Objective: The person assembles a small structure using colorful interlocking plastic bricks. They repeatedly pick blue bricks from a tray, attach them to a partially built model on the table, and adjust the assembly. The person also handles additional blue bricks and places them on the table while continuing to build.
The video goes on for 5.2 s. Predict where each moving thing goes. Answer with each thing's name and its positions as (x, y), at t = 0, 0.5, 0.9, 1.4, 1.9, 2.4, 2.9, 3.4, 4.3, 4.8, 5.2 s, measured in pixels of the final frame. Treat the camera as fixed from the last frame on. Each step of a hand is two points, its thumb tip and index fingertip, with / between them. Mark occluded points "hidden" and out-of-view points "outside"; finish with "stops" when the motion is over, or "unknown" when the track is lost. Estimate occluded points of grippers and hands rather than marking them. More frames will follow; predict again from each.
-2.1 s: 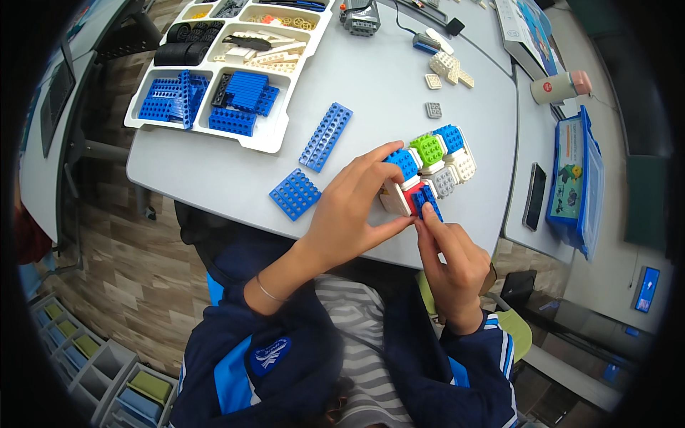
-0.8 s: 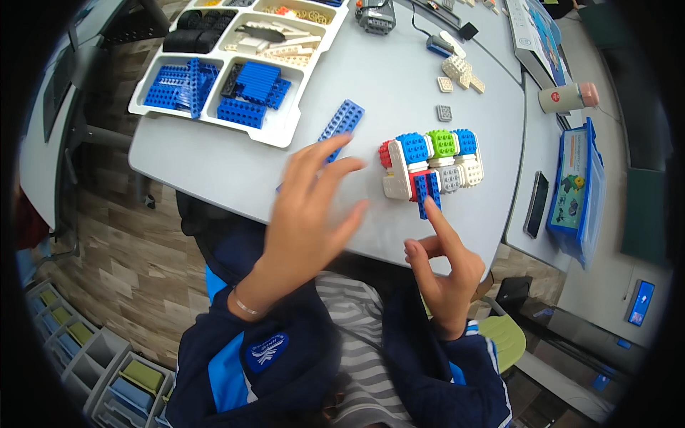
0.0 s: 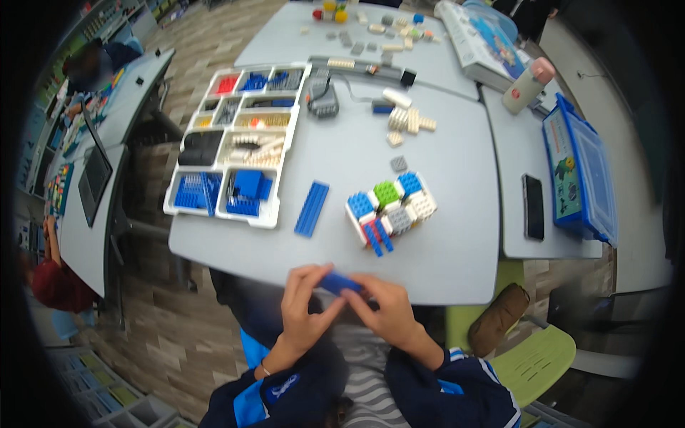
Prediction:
square stack of blue beams: (338, 284) (338, 303) (334, 305) (347, 299) (345, 305) (343, 327) (348, 320) (354, 326) (339, 280) (343, 279) (341, 274)
short blue beam: hidden hidden hidden hidden hidden hidden hidden (378, 322) (424, 236) (411, 227) (411, 227)
left hand: (342, 296)/(330, 275) (342, 321)/(347, 311) (339, 319)/(345, 309) (348, 315)/(358, 311) (349, 324)/(355, 317) (352, 329)/(353, 327) (364, 329)/(364, 322) (373, 338)/(369, 328) (357, 280)/(351, 273) (358, 279)/(353, 270) (359, 275)/(350, 266)
right hand: (345, 297)/(346, 278) (345, 318)/(347, 312) (340, 318)/(338, 310) (349, 310)/(346, 311) (350, 311)/(358, 313) (353, 319)/(355, 331) (359, 317)/(367, 325) (372, 326)/(385, 324) (426, 244)/(430, 233) (409, 237)/(418, 230) (409, 235)/(418, 232)

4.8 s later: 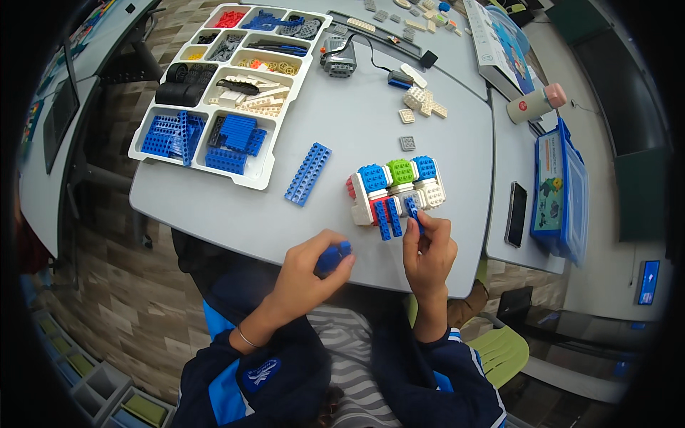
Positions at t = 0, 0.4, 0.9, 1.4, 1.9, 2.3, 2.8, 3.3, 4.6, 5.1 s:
square stack of blue beams: (333, 258) (332, 252) (331, 252) (336, 276) (325, 247) (332, 239) (334, 239) (336, 244) (356, 278) (348, 260)
short blue beam: hidden hidden hidden (365, 280) (423, 215) (417, 212) (415, 213) (415, 209) stops
short blue beam: hidden hidden hidden hidden hidden hidden hidden hidden (460, 246) (440, 208)
left hand: (349, 259)/(345, 249) (350, 255)/(342, 244) (352, 257)/(346, 248) (362, 285)/(372, 262) (350, 246)/(351, 202) (356, 239)/(358, 192) (356, 239)/(358, 191) (356, 240)/(359, 193) (360, 277)/(360, 266) (352, 259)/(351, 250)
right hand: (406, 222)/(417, 217) (407, 220)/(417, 219) (398, 219)/(409, 216) (364, 285)/(369, 260) (416, 225)/(432, 196) (407, 225)/(424, 194) (413, 229)/(420, 192) (414, 228)/(420, 188) (455, 253)/(430, 248) (428, 212)/(440, 192)

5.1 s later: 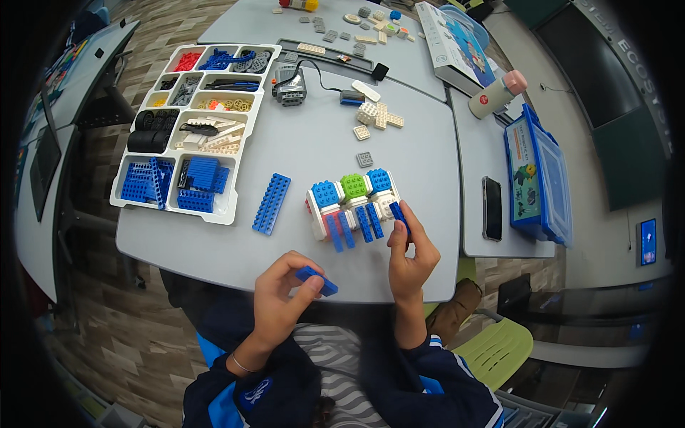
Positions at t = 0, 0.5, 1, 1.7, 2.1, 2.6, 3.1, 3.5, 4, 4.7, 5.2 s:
square stack of blue beams: (317, 280) (319, 274) (329, 286) (334, 312) (333, 317) (330, 296) (319, 287) (300, 269) (299, 267) (302, 269) (306, 267)
short blue beam: (399, 218) (389, 213) (383, 218) stops
short blue beam: hidden hidden hidden hidden (409, 244) (397, 209) (404, 214) (393, 219) (393, 223) (395, 214) (393, 213)
left hand: (320, 280)/(319, 271) (323, 276)/(322, 269) (334, 289)/(330, 278) (344, 319)/(332, 320) (340, 315)/(330, 320) (335, 291)/(327, 300) (323, 282)/(317, 292) (299, 261)/(302, 278) (297, 258)/(300, 275) (303, 260)/(303, 275) (309, 255)/(306, 271)
right hand: (393, 223)/(402, 202) (386, 224)/(394, 199) (397, 241)/(403, 216) (339, 330)/(349, 334) (395, 254)/(394, 248) (402, 225)/(403, 187) (392, 229)/(400, 195) (390, 237)/(396, 201) (392, 244)/(397, 205) (401, 236)/(396, 194) (398, 232)/(397, 193)

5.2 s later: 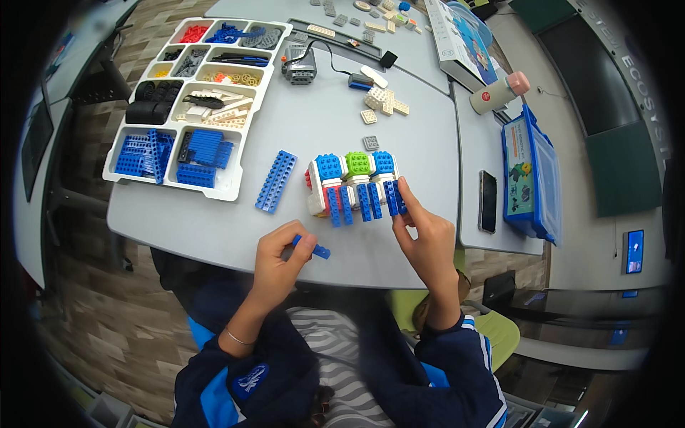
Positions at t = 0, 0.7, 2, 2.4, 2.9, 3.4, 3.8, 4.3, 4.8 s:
long blue perforated brick slab: (276, 181) (276, 181) (276, 181) (276, 181) (276, 181) (276, 197) (268, 202) stops
square stack of blue beams: (311, 247) (343, 276) (338, 216) stops
long thin blue beam: (155, 156) (155, 156) (155, 156) (155, 156) (155, 156) (155, 156) (155, 156) (119, 157) (129, 150)
left hand: (313, 236)/(308, 253) (340, 278)/(336, 260) (325, 209)/(334, 223) (327, 213)/(331, 228) (278, 210)/(285, 213) (268, 223)/(259, 205) (170, 175)/(151, 171) (114, 165)/(108, 161) (137, 170)/(140, 158)
right hand: (400, 217)/(403, 177) (344, 276)/(344, 259) (349, 227)/(339, 202) (352, 230)/(339, 204) (377, 241)/(388, 208) (333, 282)/(338, 258) (323, 281)/(332, 255) (326, 270)/(330, 251) (331, 270)/(335, 254)

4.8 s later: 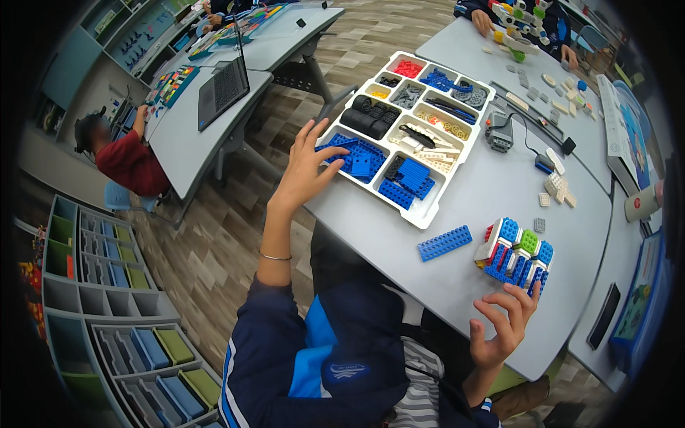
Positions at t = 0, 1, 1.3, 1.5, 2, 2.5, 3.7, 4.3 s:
small stack of blue bricks: hidden (492, 308) (486, 300) (482, 294) (470, 278) (454, 257) (431, 223) (303, 248)
small blue brick: hidden hidden (491, 315) (492, 320) (479, 328) (435, 318) (420, 321) hidden
left hand: (337, 164)/(343, 156) (479, 318)/(484, 301) (475, 325)/(476, 309) (482, 331)/(476, 314) (469, 336)/(471, 322) (444, 241)/(453, 241) (453, 220)/(450, 218) (295, 222)/(307, 241)
right hand: (467, 318)/(476, 307) (480, 308)/(489, 307) (475, 318)/(484, 317) (477, 323)/(484, 322) (475, 331)/(484, 329) (431, 330)/(430, 314) (392, 314)/(399, 301) (429, 266)/(431, 259)

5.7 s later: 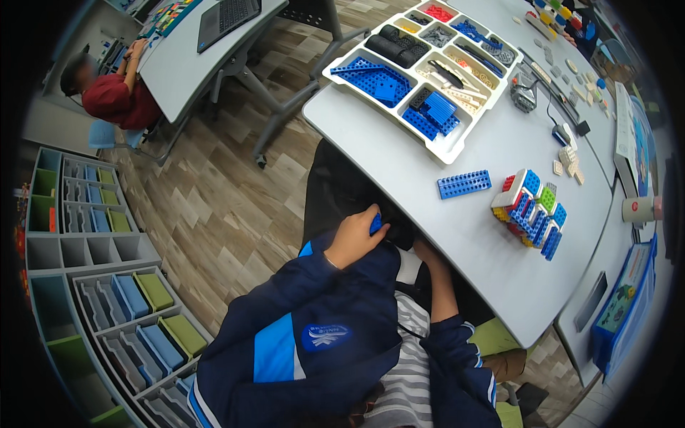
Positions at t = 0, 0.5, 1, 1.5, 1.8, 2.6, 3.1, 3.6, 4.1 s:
small stack of blue bricks: (376, 224) (351, 193) (386, 222) (361, 233) (456, 207) (466, 227) (465, 218) (459, 203) (430, 190)
small blue brick: hidden (415, 254) (395, 301) (547, 261) (545, 229) (533, 222) (533, 222) hidden hidden
left hand: (388, 225)/(376, 217) (372, 197)/(355, 190) (393, 222)/(395, 210) (392, 239)/(374, 240) (479, 218)/(477, 201) (489, 245)/(483, 222) (487, 238)/(493, 206) (473, 215)/(473, 187) (438, 201)/(437, 160)
right hand: (419, 228)/(421, 217) (416, 261)/(415, 250) (398, 304)/(395, 291) (538, 263)/(552, 255) (542, 239)/(552, 227) (530, 231)/(538, 217) (537, 235)/(547, 223) (511, 249)/(528, 232) (509, 245)/(526, 234)

